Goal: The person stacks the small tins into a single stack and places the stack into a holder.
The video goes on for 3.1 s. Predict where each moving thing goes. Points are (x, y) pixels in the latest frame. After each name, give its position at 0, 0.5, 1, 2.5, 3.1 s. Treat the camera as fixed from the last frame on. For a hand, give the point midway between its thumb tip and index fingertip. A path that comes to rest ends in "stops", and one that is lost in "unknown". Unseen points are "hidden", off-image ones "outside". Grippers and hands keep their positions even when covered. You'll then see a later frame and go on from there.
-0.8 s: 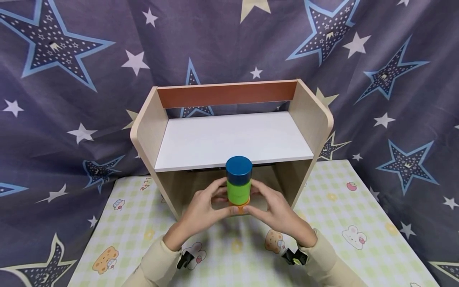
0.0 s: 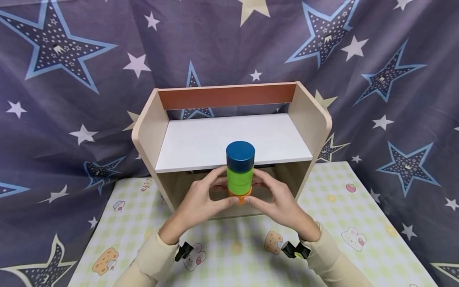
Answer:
stack of blue, green and orange tins: (240, 172) (243, 163) (243, 154) (236, 133) (234, 129)
left hand: (230, 183) (231, 175) (230, 166) (226, 145) (221, 143)
right hand: (240, 184) (241, 177) (242, 168) (237, 147) (239, 144)

